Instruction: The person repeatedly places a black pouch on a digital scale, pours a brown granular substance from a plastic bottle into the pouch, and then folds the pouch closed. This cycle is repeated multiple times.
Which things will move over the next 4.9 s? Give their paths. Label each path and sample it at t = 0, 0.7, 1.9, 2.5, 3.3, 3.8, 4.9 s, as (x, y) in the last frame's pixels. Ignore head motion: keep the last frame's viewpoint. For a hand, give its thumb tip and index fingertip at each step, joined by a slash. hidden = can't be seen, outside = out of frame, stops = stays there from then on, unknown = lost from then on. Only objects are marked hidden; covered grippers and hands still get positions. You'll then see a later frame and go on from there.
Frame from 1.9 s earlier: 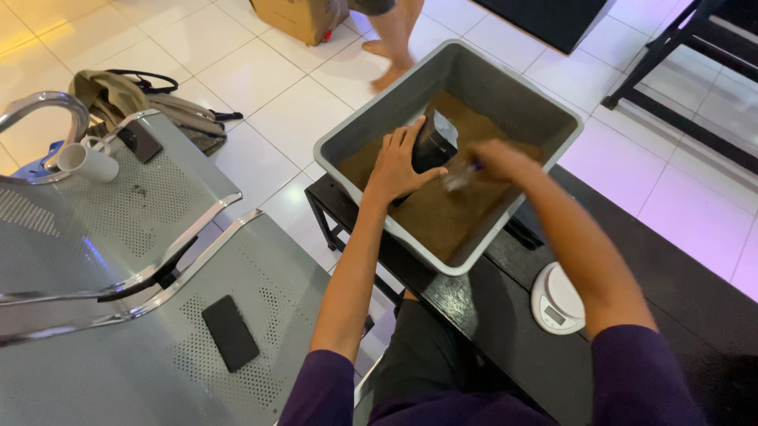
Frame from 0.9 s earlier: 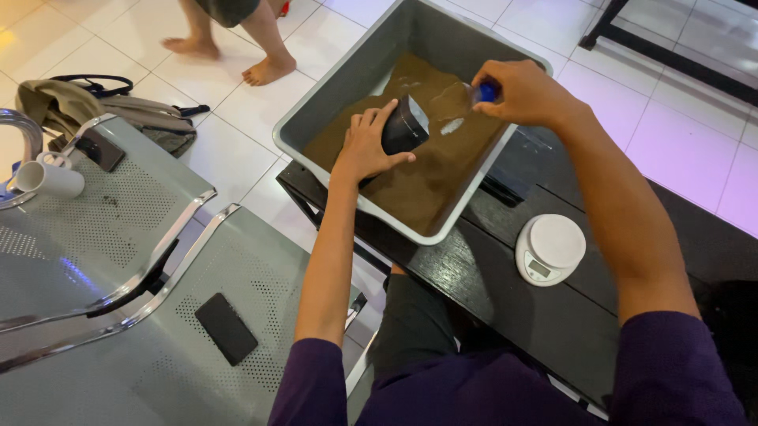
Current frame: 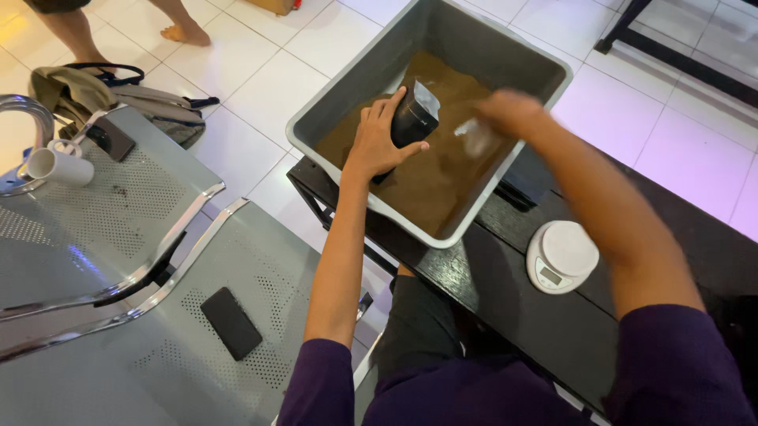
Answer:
cut plastic bottle scoop with blue cap: (478, 137) (483, 138) (471, 78) (451, 165) (467, 79) (467, 70) (482, 104)
right hand: (487, 126)/(484, 117) (493, 146)/(487, 125) (492, 80)/(485, 59) (452, 175)/(448, 160) (483, 90)/(481, 64) (489, 82)/(481, 51) (503, 118)/(503, 94)

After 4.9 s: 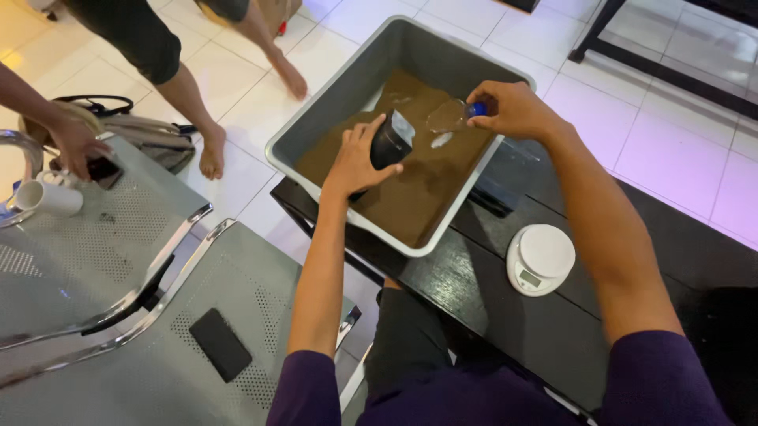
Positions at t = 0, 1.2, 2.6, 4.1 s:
cut plastic bottle scoop with blue cap: (454, 115) (442, 127) (430, 96) (459, 145)
left hand: (401, 174)/(383, 115) (394, 164)/(376, 103) (399, 168)/(380, 114) (399, 159)/(367, 101)
right hand: (474, 127)/(472, 105) (458, 130)/(452, 108) (447, 102)/(441, 77) (469, 146)/(461, 126)

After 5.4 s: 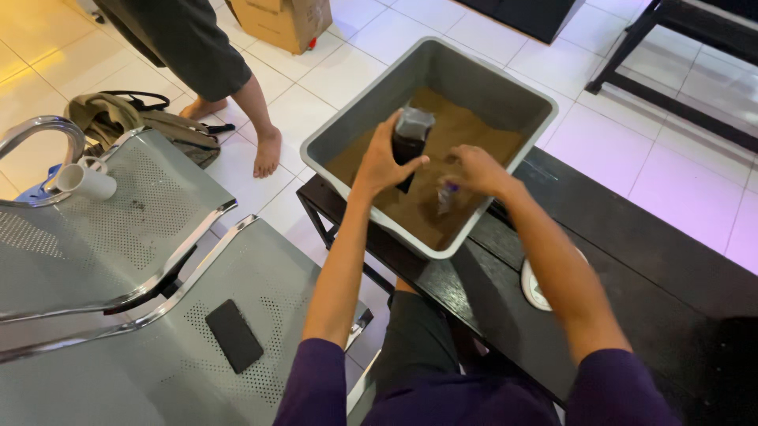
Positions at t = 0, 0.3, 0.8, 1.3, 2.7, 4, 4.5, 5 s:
black stand-up pouch: (410, 138) (441, 120) (652, 284) (642, 326) (588, 261) (594, 260) (539, 208) (516, 195)
left hand: (426, 158)/(401, 109) (471, 142)/(421, 87) (620, 274)/(643, 249) (622, 312)/(636, 306) (549, 244)/(555, 234) (569, 252)/(570, 249) (511, 219)/(512, 222) (505, 213)/(505, 204)
right hand: (440, 182)/(444, 158) (450, 163)/(456, 157) (663, 313)/(668, 314) (651, 350)/(660, 346) (614, 293)/(629, 280) (614, 280)/(614, 278) (552, 250)/(593, 212) (545, 229)/(566, 183)

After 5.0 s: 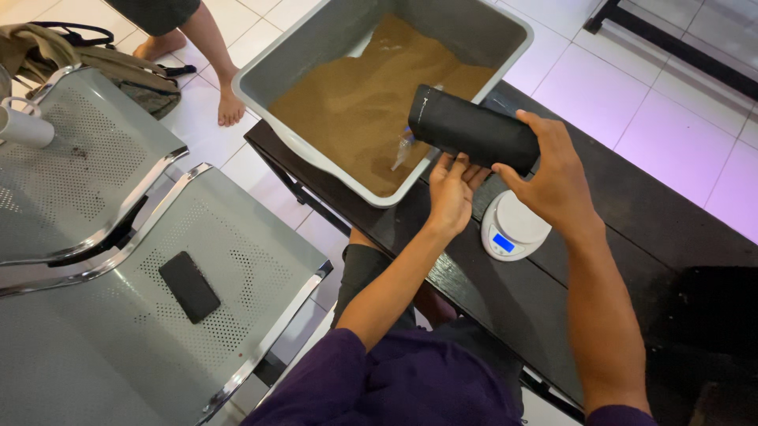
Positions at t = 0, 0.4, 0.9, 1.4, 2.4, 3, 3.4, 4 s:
black stand-up pouch: (474, 130) (470, 130) (467, 134) (487, 152) (549, 204) (549, 204) (549, 204) (543, 189)
left hand: (464, 153)/(465, 143) (463, 152)/(465, 143) (455, 157)/(461, 156) (460, 159)/(465, 154) (467, 173)/(478, 172) (478, 179)/(487, 177) (481, 180)/(487, 178) (515, 184)/(517, 184)
right hand: (496, 166)/(521, 112) (493, 163)/(510, 110) (485, 169)/(511, 121) (512, 182)/(510, 178) (580, 239)/(580, 226) (576, 237)/(576, 227) (574, 237)/(576, 226) (568, 220)/(569, 220)

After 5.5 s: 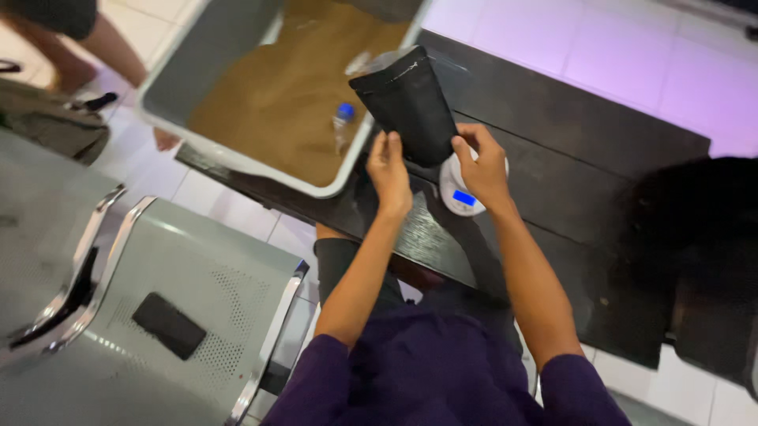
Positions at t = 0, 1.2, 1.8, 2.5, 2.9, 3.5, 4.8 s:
black stand-up pouch: (409, 106) (497, 152) (497, 152) (496, 144) (421, 101) (381, 95) (498, 148)
left hand: (395, 135)/(392, 125) (425, 152)/(433, 147) (426, 149)/(433, 144) (466, 150)/(465, 149) (413, 133)/(414, 131) (395, 121)/(389, 108) (442, 151)/(445, 134)
right hand: (455, 136)/(456, 129) (529, 183)/(528, 175) (528, 182)/(525, 176) (520, 167)/(522, 169) (444, 150)/(474, 93) (423, 129)/(411, 64) (528, 175)/(535, 164)

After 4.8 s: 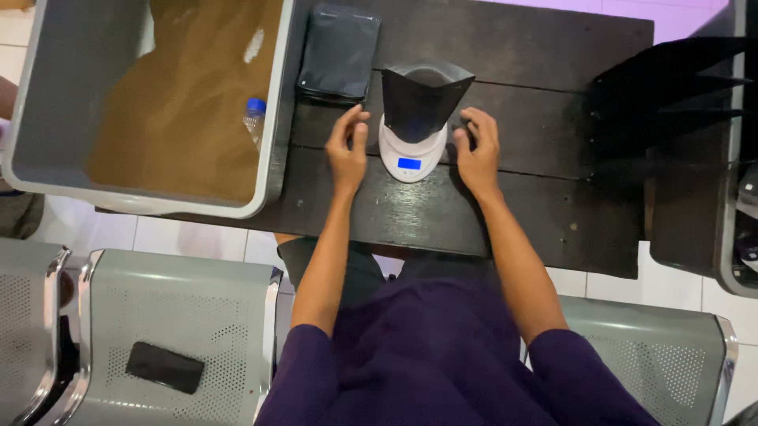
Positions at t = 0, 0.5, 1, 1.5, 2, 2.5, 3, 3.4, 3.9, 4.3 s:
black stand-up pouch: (422, 104) (422, 104) (422, 104) (438, 112) (512, 149) (506, 153) (519, 152) (521, 149) (520, 154) (517, 155)
left hand: (363, 125)/(360, 106) (344, 124)/(349, 115) (358, 121)/(354, 105) (413, 107)/(408, 104) (493, 144)/(489, 133) (507, 159)/(510, 117) (529, 146)/(531, 135) (523, 146)/(528, 137) (523, 144)/(529, 135) (523, 140)/(527, 132)
right hand: (460, 125)/(464, 111) (464, 129)/(465, 118) (464, 124)/(464, 112) (463, 108)/(473, 119) (526, 152)/(534, 153) (509, 164)/(541, 118) (522, 145)/(533, 138) (524, 145)/(531, 139) (536, 148)/(545, 139) (543, 146)/(549, 146)

